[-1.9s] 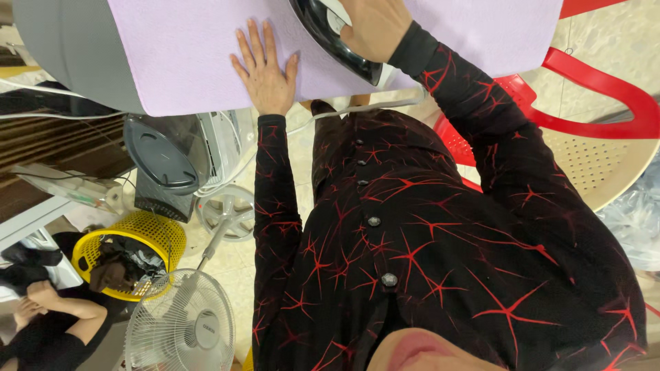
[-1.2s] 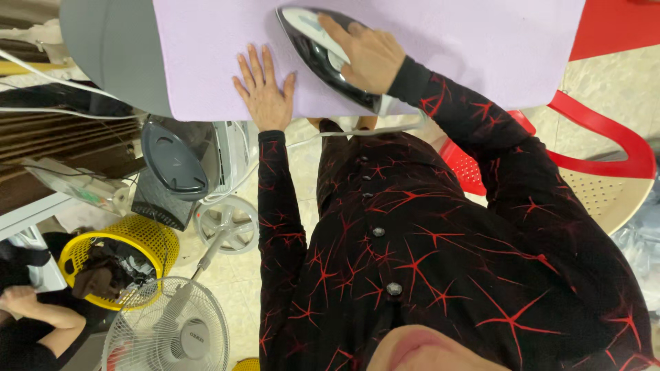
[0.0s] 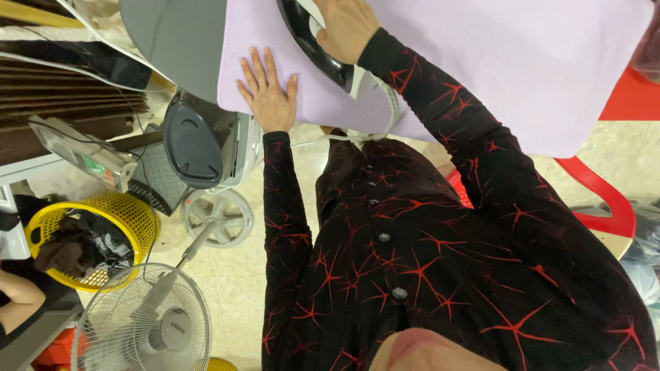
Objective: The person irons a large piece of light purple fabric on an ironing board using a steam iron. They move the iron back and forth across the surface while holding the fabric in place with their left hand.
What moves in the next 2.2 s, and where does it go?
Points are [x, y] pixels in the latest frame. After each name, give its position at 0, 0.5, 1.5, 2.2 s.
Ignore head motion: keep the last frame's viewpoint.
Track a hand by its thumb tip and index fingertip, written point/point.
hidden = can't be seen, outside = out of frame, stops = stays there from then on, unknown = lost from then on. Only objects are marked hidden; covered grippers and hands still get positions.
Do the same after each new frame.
black and white steam iron: [320, 37] [293, 35] [323, 52] [350, 43]
left hand: [295, 75]/[265, 50] [285, 76]/[252, 53] [329, 52]/[285, 22] [341, 51]/outside
right hand: [325, 29]/outside [301, 31]/[283, 0] [452, 72]/[476, 42] [437, 71]/[463, 41]

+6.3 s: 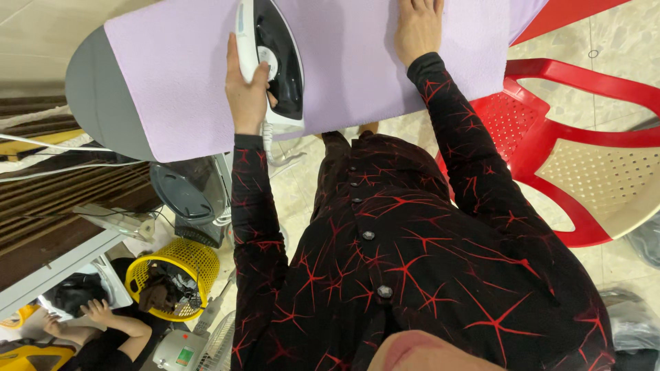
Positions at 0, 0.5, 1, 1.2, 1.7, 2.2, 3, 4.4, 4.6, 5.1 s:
black and white steam iron: [270, 64] [248, 66] [225, 71] [234, 79] [206, 75] [198, 81] [193, 90] [208, 88] [204, 88] [277, 81]
left hand: [265, 69]/[231, 35] [241, 71]/[205, 43] [215, 74]/[180, 48] [224, 88]/[189, 64] [194, 76]/[158, 54] [185, 82]/[151, 67] [180, 102]/[156, 94] [202, 99]/[164, 90] [200, 101]/[162, 92] [238, 90]/[202, 72]

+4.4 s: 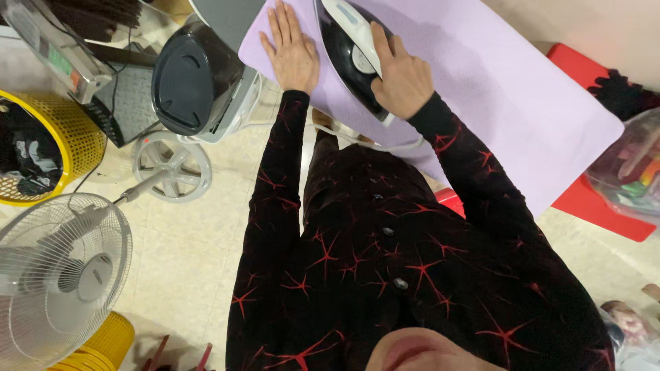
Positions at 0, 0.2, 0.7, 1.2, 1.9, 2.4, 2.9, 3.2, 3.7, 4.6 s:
black and white steam iron: [357, 57] [352, 53] [407, 100] [391, 64] [430, 88] [444, 102] [441, 92] [404, 69] [447, 90] [400, 76]
left hand: [306, 39]/[285, 2] [303, 39]/[282, 2] [341, 61]/[332, 23] [343, 58]/[332, 23] [342, 58]/[332, 25] [340, 59]/[329, 26] [343, 59]/[330, 26] [350, 58]/[337, 24] [351, 59]/[338, 25] [346, 60]/[331, 26]
right hand: [380, 79]/[378, 20] [376, 73]/[371, 14] [422, 128]/[434, 81] [407, 79]/[419, 28] [447, 111]/[465, 65] [460, 131]/[480, 87] [455, 118]/[477, 75] [420, 86]/[438, 39] [460, 113]/[492, 69] [420, 96]/[428, 49]

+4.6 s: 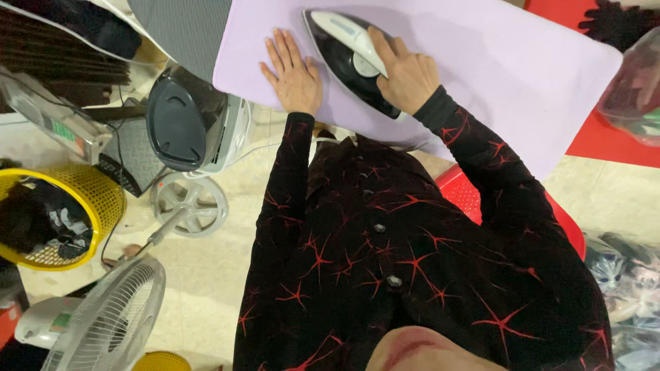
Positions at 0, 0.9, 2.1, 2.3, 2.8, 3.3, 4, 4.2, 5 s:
black and white steam iron: [357, 60] [375, 58] [392, 59] [371, 58] [350, 55] [372, 39] [355, 60] [364, 53] [375, 74]
left hand: [308, 60]/[284, 31] [318, 61]/[292, 31] [323, 62]/[298, 33] [323, 61]/[298, 31] [312, 65]/[286, 39] [312, 65]/[286, 36] [303, 72]/[275, 42] stops
right hand: [384, 74]/[375, 25] [404, 72]/[399, 20] [423, 76]/[417, 20] [403, 73]/[394, 22] [385, 65]/[368, 16] [398, 45]/outside [389, 64]/[362, 19] [397, 49]/[376, 5] [413, 81]/[385, 41]

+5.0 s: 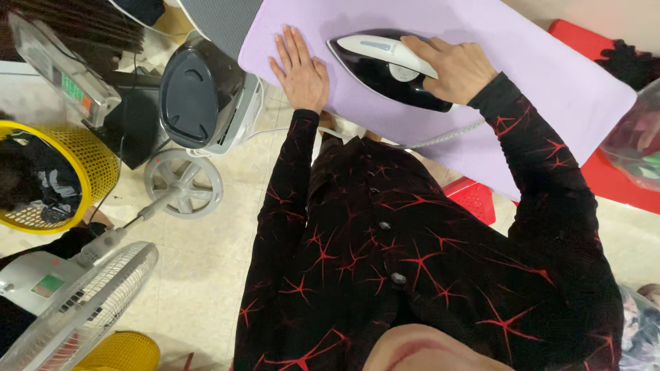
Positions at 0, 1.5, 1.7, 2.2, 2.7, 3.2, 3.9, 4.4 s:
black and white steam iron: [394, 68] [403, 91] [414, 85] [384, 37] [420, 50] [446, 79] [397, 68] [412, 63]
left hand: [316, 60]/[292, 28] [315, 47]/[293, 15] [329, 43]/[316, 4] [342, 37]/[323, 1] [334, 45]/[317, 9] [344, 37]/[323, 5] [348, 50]/[331, 15] [351, 50]/[335, 15]
right hand: [430, 81]/[408, 36] [437, 104]/[419, 60] [446, 94]/[435, 49] [409, 38]/[407, 3] [444, 54]/[451, 19] [462, 94]/[484, 54] [418, 77]/[418, 31] [434, 69]/[435, 20]

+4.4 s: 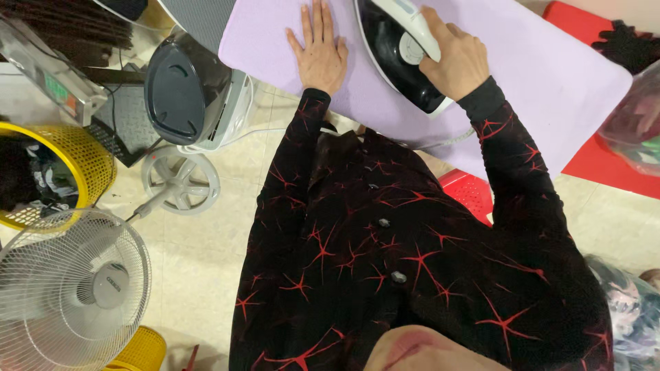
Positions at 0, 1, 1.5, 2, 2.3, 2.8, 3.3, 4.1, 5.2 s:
black and white steam iron: [404, 52] [433, 69] [435, 78] [415, 62] [385, 45] [424, 52] [459, 71] [387, 32] [350, 28]
left hand: [341, 38]/[323, 1] [335, 39]/[316, 2] [334, 39]/[315, 1] [332, 39]/[315, 2] [333, 38]/[314, 0] stops
right hand: [428, 57]/[428, 3] [459, 86]/[463, 37] [462, 91]/[463, 45] [436, 76]/[446, 24] [406, 53]/outside [448, 52]/[457, 19] [477, 81]/[504, 34] [407, 35]/outside [376, 29]/outside

